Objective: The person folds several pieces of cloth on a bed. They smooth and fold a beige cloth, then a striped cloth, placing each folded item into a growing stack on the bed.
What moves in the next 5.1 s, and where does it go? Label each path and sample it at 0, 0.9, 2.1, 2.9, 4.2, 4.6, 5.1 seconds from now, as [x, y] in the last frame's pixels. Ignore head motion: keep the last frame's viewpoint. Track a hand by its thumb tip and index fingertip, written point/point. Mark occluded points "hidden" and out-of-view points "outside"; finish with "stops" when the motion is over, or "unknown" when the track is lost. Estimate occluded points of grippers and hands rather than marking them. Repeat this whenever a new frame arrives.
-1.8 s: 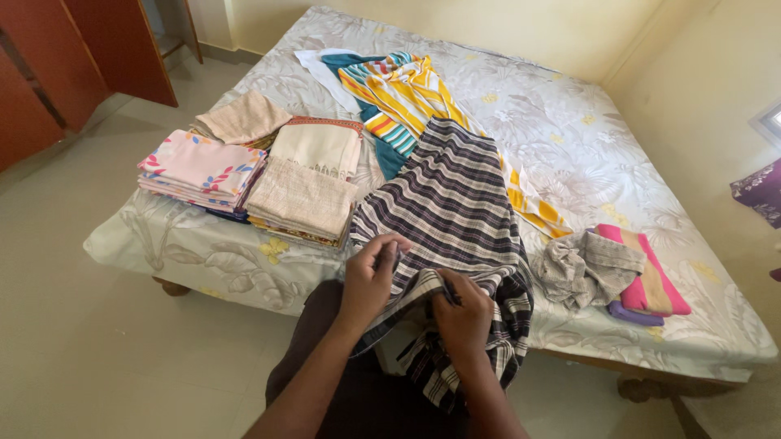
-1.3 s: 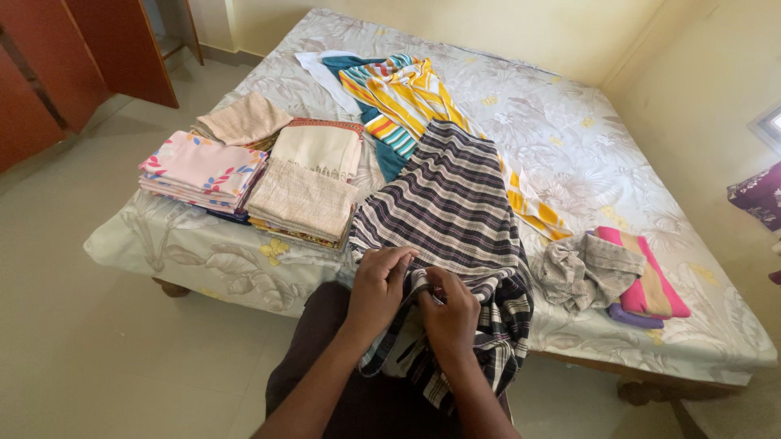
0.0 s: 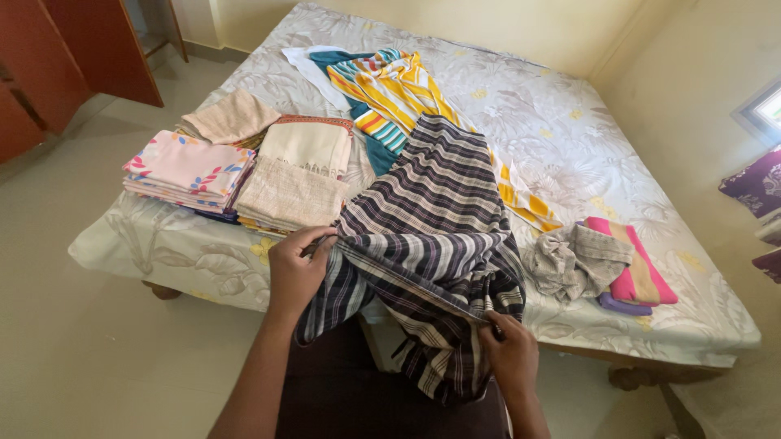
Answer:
black and white plaid cloth: [430, 244] [432, 232] [431, 242] [437, 244] [433, 247] [416, 253] [421, 241]
left hand: [334, 239]/[333, 229] [415, 291]/[408, 266] [340, 246]/[332, 231] [361, 246]/[367, 235] [339, 280]/[336, 257] [346, 255]/[349, 245] [337, 252]/[351, 239]
right hand: [485, 325]/[488, 310] [414, 275]/[416, 269] [512, 260]/[511, 246] [493, 318]/[488, 301] [701, 306]/[703, 302] [472, 240]/[472, 239] [377, 259]/[374, 252]

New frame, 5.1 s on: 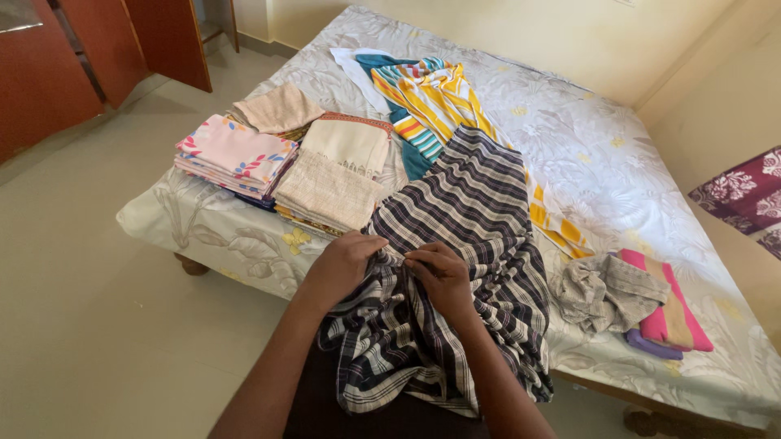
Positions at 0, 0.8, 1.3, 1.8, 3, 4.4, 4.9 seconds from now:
black and white plaid cloth: [454, 250] [480, 250] [475, 252] [478, 253] [487, 277] [510, 217] [540, 272]
left hand: [371, 251]/[386, 240] [390, 253]/[396, 245] [397, 253]/[396, 237] [400, 264]/[399, 236] [426, 218]/[426, 228] [548, 43]/[546, 63] [605, 37]/[591, 69]
right hand: [409, 262]/[407, 255] [416, 257]/[414, 249] [413, 259]/[413, 242] [412, 256]/[418, 245] [440, 240]/[450, 235] [484, 235]/[492, 224] [508, 169]/[536, 171]

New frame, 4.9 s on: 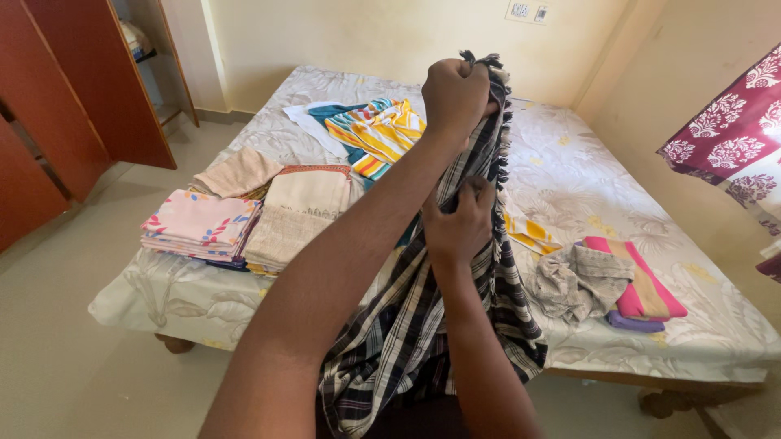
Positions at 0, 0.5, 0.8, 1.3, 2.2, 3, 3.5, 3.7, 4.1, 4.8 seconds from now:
black and white plaid cloth: [482, 274] [458, 242] [440, 251] [454, 264] [451, 277] [472, 254] [466, 270] [460, 274] [456, 268] [450, 278]
left hand: [482, 65]/[478, 92] [462, 25]/[456, 50] [412, 29]/[411, 42] [351, 69]/[346, 94] [443, 228]/[444, 186] [454, 229]/[433, 221] [412, 163]/[389, 170] [391, 167]/[380, 174] [471, 285]/[460, 237] [432, 227]/[431, 221]
right hand: [433, 187]/[459, 185] [405, 280]/[423, 291] [404, 336]/[417, 343] [548, 341]/[548, 332] [458, 260]/[468, 254] [434, 272]/[442, 272] [451, 286]/[450, 290] [478, 289]/[481, 281] [484, 267]/[488, 260] [458, 300]/[464, 301]

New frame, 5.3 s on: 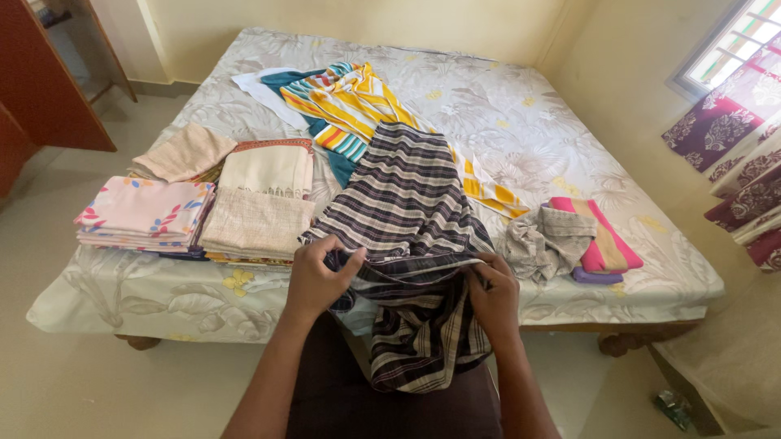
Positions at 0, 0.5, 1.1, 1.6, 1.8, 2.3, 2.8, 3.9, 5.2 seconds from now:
left hand: [359, 248]/[340, 259] [334, 230]/[309, 243] [366, 224]/[340, 233] [389, 215]/[357, 227] [393, 216]/[363, 227] [378, 260]/[341, 247] [388, 246]/[371, 244] [333, 204]/[320, 217] [388, 223]/[375, 203]
right hand: [468, 270]/[468, 261] [454, 312]/[454, 306] [412, 316]/[420, 312] [378, 281]/[401, 265] [377, 280]/[395, 268] [403, 285]/[404, 275] [394, 309]/[399, 308] [429, 346]/[423, 334] [449, 287]/[448, 275]

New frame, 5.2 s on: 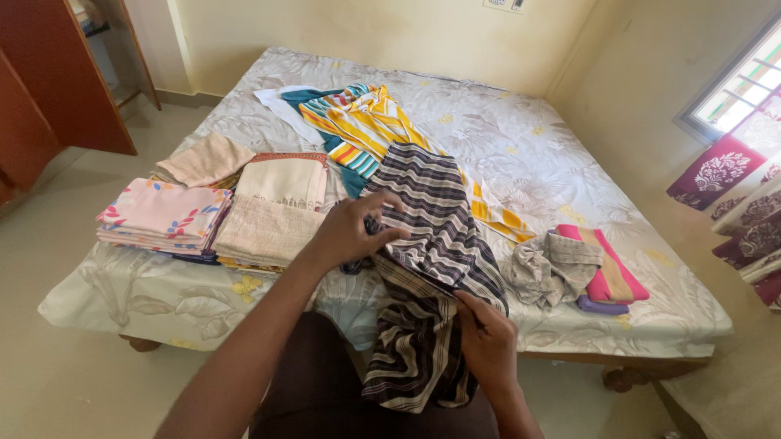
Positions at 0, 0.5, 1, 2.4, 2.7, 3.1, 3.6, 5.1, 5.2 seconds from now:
black and white plaid cloth: [430, 262] [438, 262] [442, 265] [431, 245] [441, 252] [437, 259] [456, 258] [471, 160] [491, 151]
left hand: [405, 236]/[393, 217] [429, 272]/[414, 271] [441, 199]/[426, 204] [454, 293]/[434, 271] [432, 239]/[418, 244] [420, 216]/[410, 222] [438, 233]/[424, 236] [404, 30]/[383, 18] [438, 29]/[410, 13]
right hand: [460, 303]/[459, 291] [466, 301]/[465, 286] [387, 339]/[417, 361] [458, 266]/[467, 279] [444, 311]/[453, 298] [436, 330]/[445, 334] [570, 251]/[578, 251] [722, 108]/[732, 106] [760, 82]/[763, 83]

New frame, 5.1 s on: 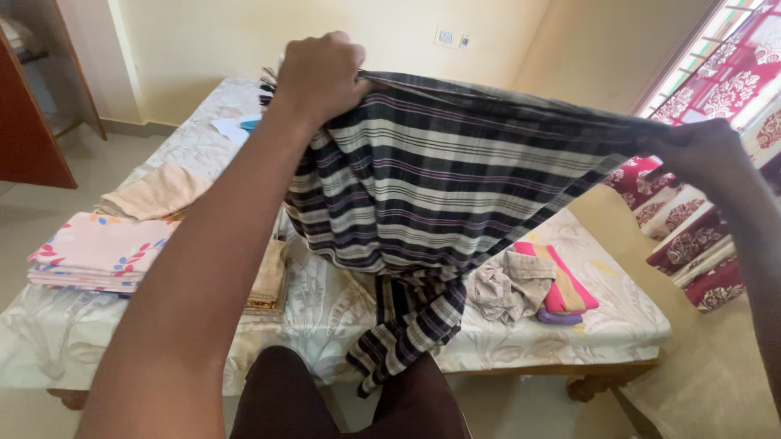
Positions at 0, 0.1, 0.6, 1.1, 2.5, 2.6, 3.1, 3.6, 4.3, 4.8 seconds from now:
black and white plaid cloth: [433, 195] [451, 187] [479, 200] [463, 210] [376, 366] [368, 369] [370, 364] [369, 348] [363, 320] [360, 327]
left hand: [366, 79]/[346, 69] [396, 79]/[370, 65] [381, 95]/[345, 79] [342, 95]/[297, 88] outside outside [311, 361]/[298, 361] [351, 321]/[346, 338] [300, 309]/[292, 307] [345, 356]/[320, 334]
right hand: [643, 148]/[651, 146] [670, 126]/[673, 127] [716, 165]/[715, 169] [718, 203]/[720, 208] outside outside [465, 390]/[471, 375] [470, 346]/[465, 340] [411, 189]/[429, 156] [424, 287]/[444, 276]

